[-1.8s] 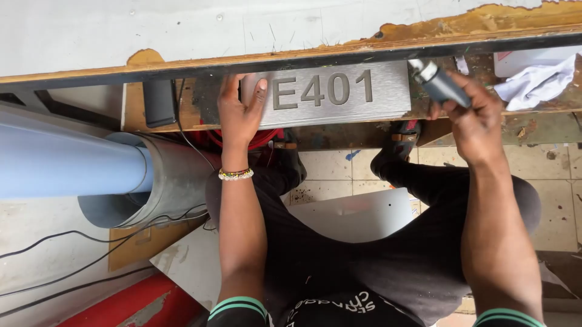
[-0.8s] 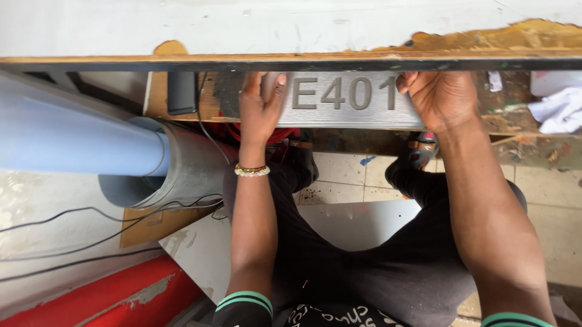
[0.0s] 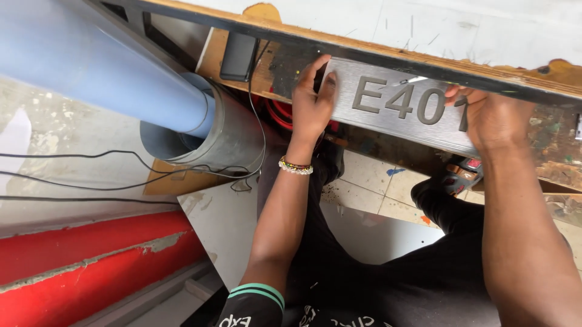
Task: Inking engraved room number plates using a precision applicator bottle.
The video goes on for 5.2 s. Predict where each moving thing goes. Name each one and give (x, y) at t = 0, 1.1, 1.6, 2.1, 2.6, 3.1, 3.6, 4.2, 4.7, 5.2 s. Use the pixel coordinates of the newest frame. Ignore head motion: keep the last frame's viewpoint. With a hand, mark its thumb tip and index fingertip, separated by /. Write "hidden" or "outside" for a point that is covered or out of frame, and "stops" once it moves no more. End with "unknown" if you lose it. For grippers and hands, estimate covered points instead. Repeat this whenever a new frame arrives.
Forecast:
dark ink applicator bottle with needle tip: (446, 84) (447, 85) (451, 84) (447, 86) (447, 88) (455, 93) (471, 99) (477, 101) (470, 99) (457, 89)
right hand: (469, 70)/(464, 90) (448, 81)/(450, 93) (442, 81)/(437, 96) (439, 82)/(442, 113) (433, 89)/(451, 126) (440, 93)/(443, 121) (456, 98)/(466, 139) (463, 98)/(474, 141) (453, 96)/(461, 136) (436, 86)/(452, 126)

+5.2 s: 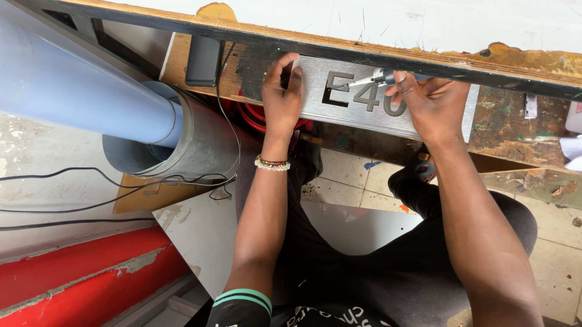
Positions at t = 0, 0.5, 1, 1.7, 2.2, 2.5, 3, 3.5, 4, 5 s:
dark ink applicator bottle with needle tip: (416, 77) (415, 75) (419, 77) (434, 81) (432, 80) (419, 78) (415, 77) (415, 80) (421, 83) (435, 87)
right hand: (397, 75)/(415, 113) (404, 71)/(400, 88) (407, 73)/(407, 84) (428, 76)/(418, 96) (430, 73)/(438, 59) (407, 72)/(401, 95) (397, 74)/(424, 115) (396, 79)/(417, 121) (402, 82)/(426, 126) (418, 81)/(454, 128)

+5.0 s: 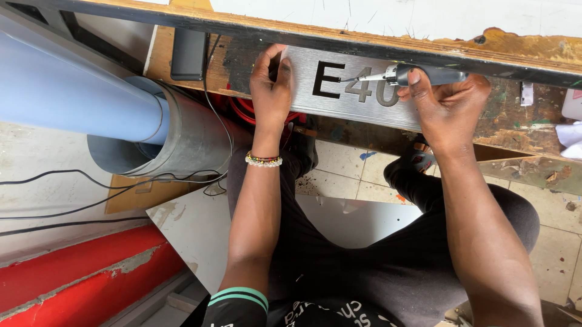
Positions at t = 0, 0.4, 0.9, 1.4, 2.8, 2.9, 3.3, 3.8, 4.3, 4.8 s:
dark ink applicator bottle with needle tip: (428, 75) (437, 74) (444, 76) (452, 74) (462, 80) (462, 81) (463, 84) (465, 85) (470, 83) (471, 84)
right hand: (411, 70)/(448, 119) (429, 66)/(415, 100) (435, 67)/(423, 102) (447, 74)/(505, 31) (460, 69)/(478, 117) (459, 71)/(475, 114) (456, 73)/(483, 119) (455, 74)/(484, 114) (459, 70)/(472, 124) (462, 69)/(483, 124)

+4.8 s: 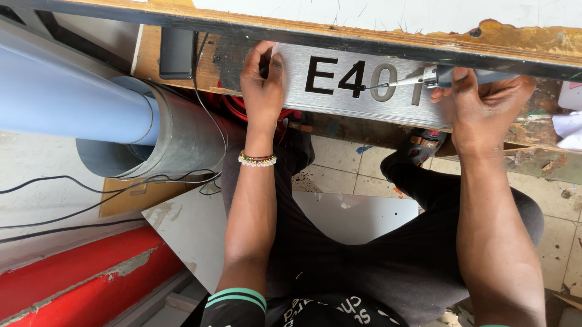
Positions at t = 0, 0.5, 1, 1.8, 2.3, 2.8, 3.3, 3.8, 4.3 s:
dark ink applicator bottle with needle tip: (467, 75) (480, 75) (483, 74) (497, 77) (504, 85) (502, 88) (486, 86) (501, 87) (504, 85)
right hand: (458, 61)/(480, 116) (482, 66)/(507, 73) (477, 53)/(470, 66) (500, 70)/(512, 69) (510, 78)/(531, 100) (495, 81)/(538, 83) (474, 75)/(499, 86) (494, 80)/(528, 90) (503, 79)/(528, 100)

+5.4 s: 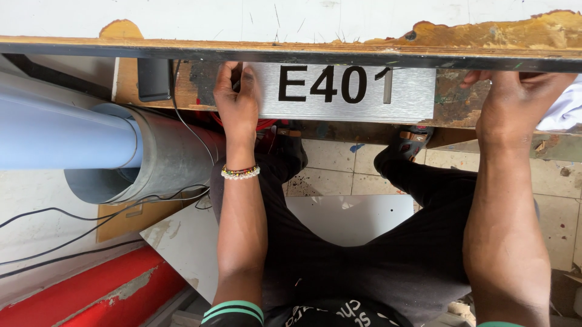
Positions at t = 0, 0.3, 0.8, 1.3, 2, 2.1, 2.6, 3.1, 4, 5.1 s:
silver E401 number plate: (339, 87) (339, 87) (339, 87) (339, 87) (339, 87) (339, 87) (339, 87) (339, 87) (339, 89) (322, 133)
dark ink applicator bottle with needle tip: (487, 75) (491, 75) (502, 77) (503, 78) (498, 74) (487, 79) (430, 104) (481, 113) (461, 102) (461, 102)
left hand: (245, 70)/(252, 72) (245, 70)/(251, 75) (245, 71)/(251, 75) (245, 70)/(251, 73) (283, 85)/(263, 77) (277, 82)/(258, 64) (290, 103)/(259, 67) (268, 112)/(237, 83) (264, 113)/(238, 88) (228, 166)/(211, 135)
right hand: (503, 45)/(538, 44) (508, 59)/(530, 68) (504, 68)/(531, 89) (501, 74)/(513, 103) (528, 40)/(503, 52) (528, 52)/(495, 70) (412, 119)/(421, 88) (458, 108)/(467, 97) (438, 126)/(439, 100) (411, 169)/(426, 144)

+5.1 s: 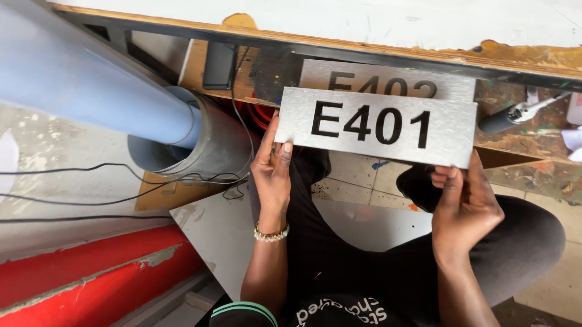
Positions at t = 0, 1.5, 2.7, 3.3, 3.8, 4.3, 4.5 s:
silver E401 number plate: (376, 126) (270, 26) outside outside outside outside outside
left hand: (289, 144)/(275, 118) (149, 62)/(136, 25) (112, 22)/outside (100, 11)/outside (109, 9)/outside outside outside
right hand: (454, 166)/(470, 147) (387, 79)/(419, 44) (302, 46)/(309, 21) (283, 52)/(295, 15) (303, 58)/(322, 1) (318, 36)/outside (303, 31)/outside

